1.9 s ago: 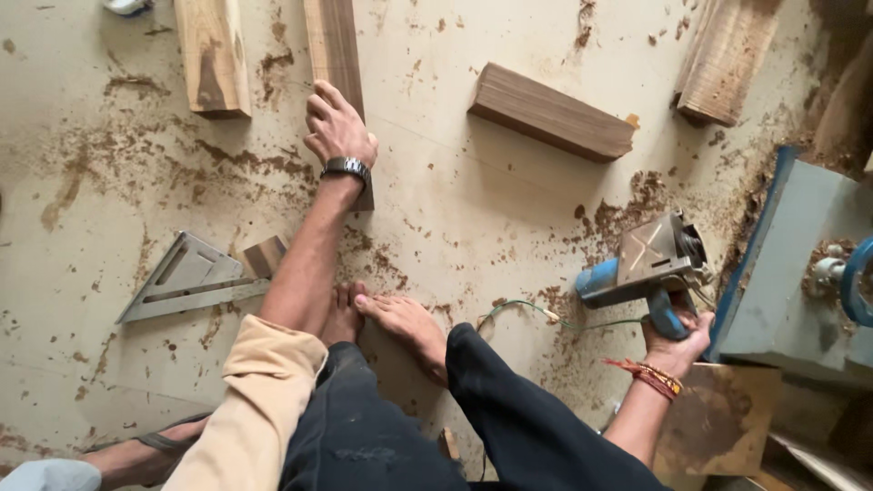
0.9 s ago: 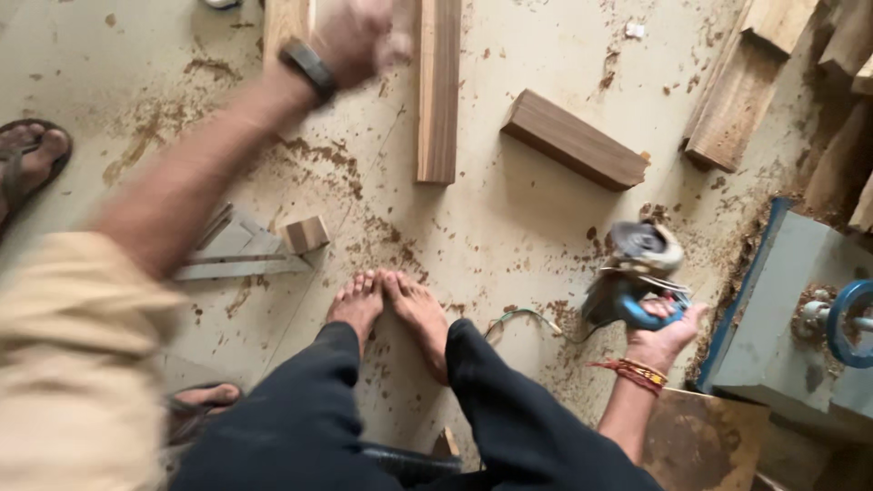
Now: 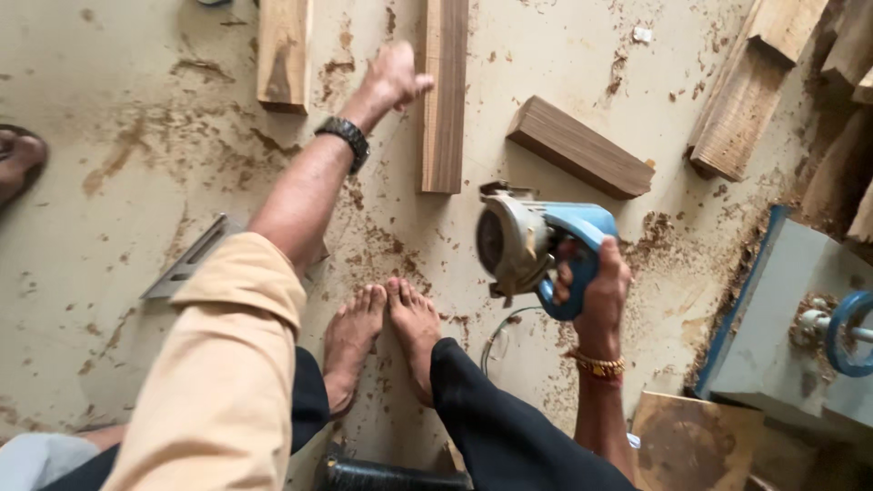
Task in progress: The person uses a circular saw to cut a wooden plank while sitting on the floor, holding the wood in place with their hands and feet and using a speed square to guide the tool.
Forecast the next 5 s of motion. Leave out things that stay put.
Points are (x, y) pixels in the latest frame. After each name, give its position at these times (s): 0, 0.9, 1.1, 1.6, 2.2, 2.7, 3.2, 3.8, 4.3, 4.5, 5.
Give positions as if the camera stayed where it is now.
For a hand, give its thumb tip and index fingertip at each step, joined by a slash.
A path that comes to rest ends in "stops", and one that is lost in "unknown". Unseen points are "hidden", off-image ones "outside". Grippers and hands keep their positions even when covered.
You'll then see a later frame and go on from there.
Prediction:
blue circular saw: (540, 245) (505, 222) (504, 220) (495, 219) (488, 213) (485, 213) (485, 211) (483, 208) (482, 202) (480, 199) (482, 195)
long two-tone wooden plank: (445, 95) (458, 92) (457, 90) (452, 79) (451, 72) (450, 69) (451, 67) stops
left hand: (408, 74)/(403, 48) (455, 72)/(460, 41) (451, 67)/(458, 38) (451, 77)/(459, 34) stops
right hand: (614, 233)/(566, 243) (537, 212)/(517, 226) (541, 215)/(519, 228) (533, 220)/(510, 232) (528, 219)/(508, 231) (519, 219)/(500, 232) (521, 218)/(502, 230) (520, 212)/(501, 226) (521, 204)/(500, 219) (521, 200)/(501, 217) (521, 195)/(501, 211)

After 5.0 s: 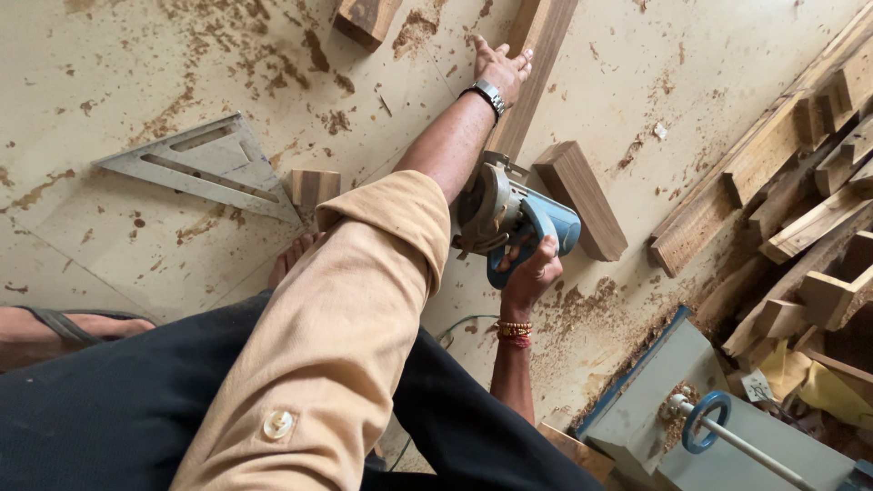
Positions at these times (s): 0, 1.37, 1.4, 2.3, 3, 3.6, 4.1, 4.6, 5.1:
blue circular saw: (513, 220) (524, 207) (523, 207) (532, 192) (540, 179) (550, 175) (551, 172) stops
long two-tone wooden plank: (524, 87) (537, 70) (537, 70) (540, 66) (541, 70) (554, 108) stops
left hand: (507, 94)/(529, 62) (511, 91)/(531, 70) (511, 91)/(531, 70) (510, 85)/(529, 73) (515, 82)/(528, 76) (431, 154)/(443, 137) (486, 277)/(490, 265) (497, 263)/(503, 232) (495, 253)/(504, 214)
right hand: (554, 237)/(520, 240) (564, 222)/(531, 225) (564, 221)/(531, 225) (572, 202)/(540, 209) (583, 187)/(548, 196) (591, 180)/(554, 191) (591, 175)/(554, 187) (593, 169)/(558, 183) (593, 167)/(558, 180)

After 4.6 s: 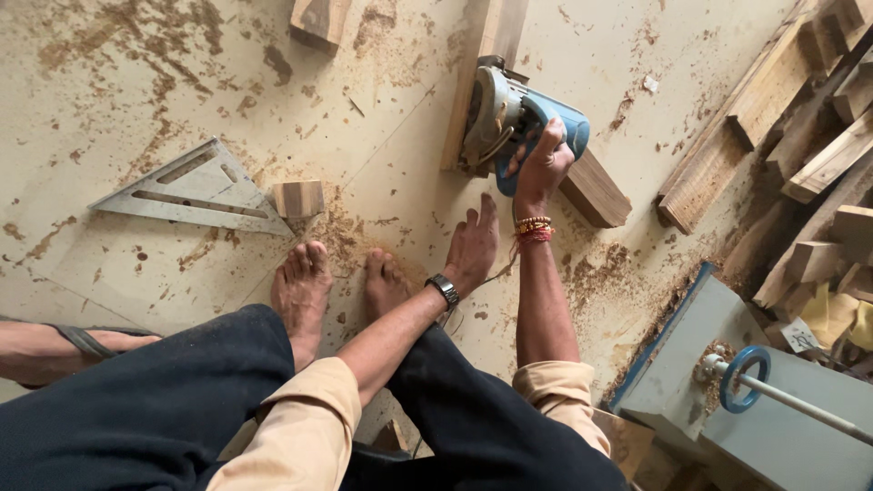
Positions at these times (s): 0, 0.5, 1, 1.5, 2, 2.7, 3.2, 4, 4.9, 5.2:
blue circular saw: (524, 127) (522, 123) (513, 123) (513, 115) (520, 115) (527, 103) (532, 100) (542, 66) (550, 34) (552, 31)
left hand: (487, 232)/(487, 200) (483, 223)/(485, 182) (479, 217)/(486, 179) (486, 213)/(488, 195) (476, 218)/(485, 179) (477, 217)/(482, 172) (482, 217)/(484, 185) (481, 211)/(491, 174) (494, 216)/(487, 175) (482, 214)/(490, 175)
right hand: (559, 118)/(528, 139) (559, 115)/(528, 136) (559, 113)/(526, 132) (559, 108)/(526, 126) (564, 103)/(531, 125) (569, 89)/(536, 112) (570, 86)/(538, 110) (584, 50)/(551, 78) (602, 14)/(565, 45) (602, 11)/(565, 43)

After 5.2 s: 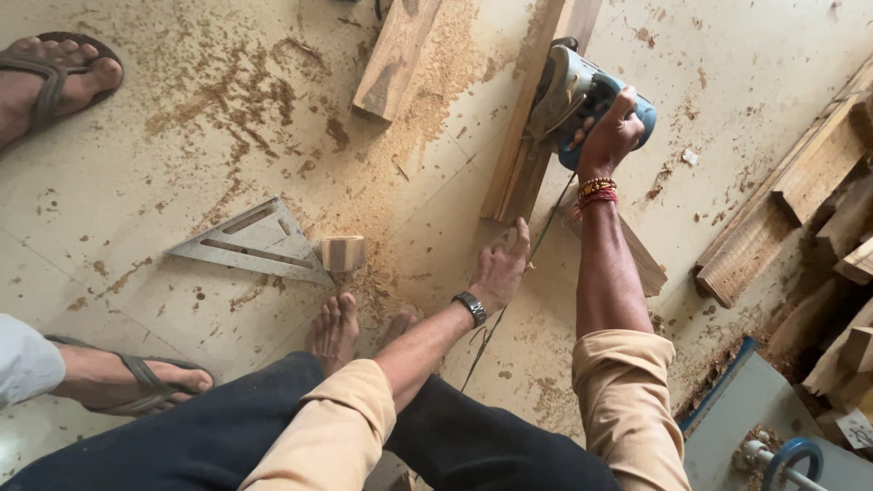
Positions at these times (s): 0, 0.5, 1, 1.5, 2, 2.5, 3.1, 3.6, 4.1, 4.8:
blue circular saw: (588, 104) (590, 101) (602, 114) (600, 108) stops
left hand: (517, 264)/(526, 228) (524, 260)/(526, 225) (497, 257)/(528, 232) (511, 253)/(528, 226) (519, 256)/(527, 225) (491, 250)/(528, 226) stops

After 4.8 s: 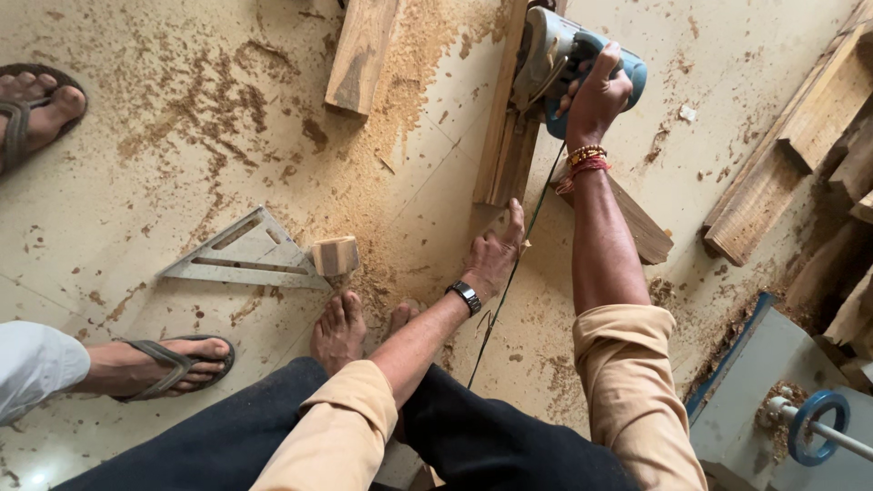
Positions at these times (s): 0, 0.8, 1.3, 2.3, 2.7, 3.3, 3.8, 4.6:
blue circular saw: (576, 68) (578, 68) (577, 67) (557, 114) (570, 115) (578, 142) (575, 206) (575, 323)
left hand: (483, 235)/(517, 205) (479, 232)/(518, 204) (482, 232)/(517, 203) (492, 248)/(509, 198) (500, 278)/(508, 244) (512, 304)/(506, 285) (483, 290)/(471, 281) (482, 249)/(473, 229)
right hand: (617, 44)/(583, 71) (619, 43)/(585, 71) (619, 44)/(586, 70) (593, 94)/(563, 115) (602, 102)/(577, 117) (596, 127)/(582, 130) (589, 198)/(577, 189) (649, 336)/(613, 336)

